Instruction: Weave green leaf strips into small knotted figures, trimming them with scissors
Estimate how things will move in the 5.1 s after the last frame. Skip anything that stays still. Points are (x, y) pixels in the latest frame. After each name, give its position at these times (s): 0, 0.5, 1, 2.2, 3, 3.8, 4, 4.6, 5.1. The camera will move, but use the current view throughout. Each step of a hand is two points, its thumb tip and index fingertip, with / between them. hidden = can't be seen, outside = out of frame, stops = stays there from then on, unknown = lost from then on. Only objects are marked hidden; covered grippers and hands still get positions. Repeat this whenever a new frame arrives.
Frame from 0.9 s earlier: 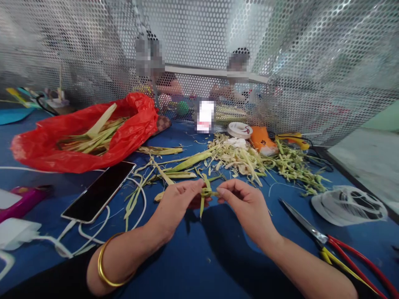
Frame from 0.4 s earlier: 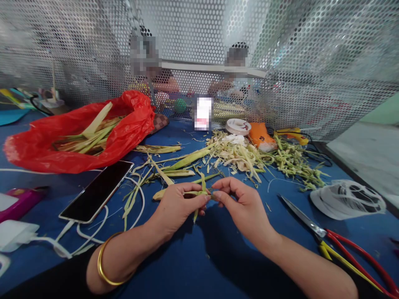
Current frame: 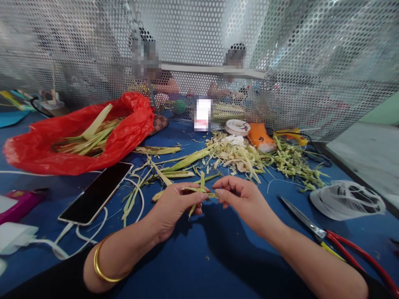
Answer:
knotted green leaf strip figure: (203, 192) (207, 206) (209, 222) (217, 231) (214, 219) (203, 187) (203, 188) (200, 184) (205, 193)
left hand: (172, 195)/(171, 195) (181, 203)/(176, 214) (186, 211)/(180, 229) (193, 223)/(180, 250) (186, 212)/(180, 230) (173, 195)/(171, 182) (172, 193)/(171, 183) (167, 190)/(165, 181) (173, 193)/(171, 190)
right hand: (179, 190)/(176, 190) (174, 194)/(176, 202) (170, 202)/(174, 207) (169, 203)/(174, 212) (176, 194)/(183, 203) (166, 202)/(169, 215) (168, 206)/(175, 221) (173, 200)/(177, 204) (171, 200)/(175, 217)

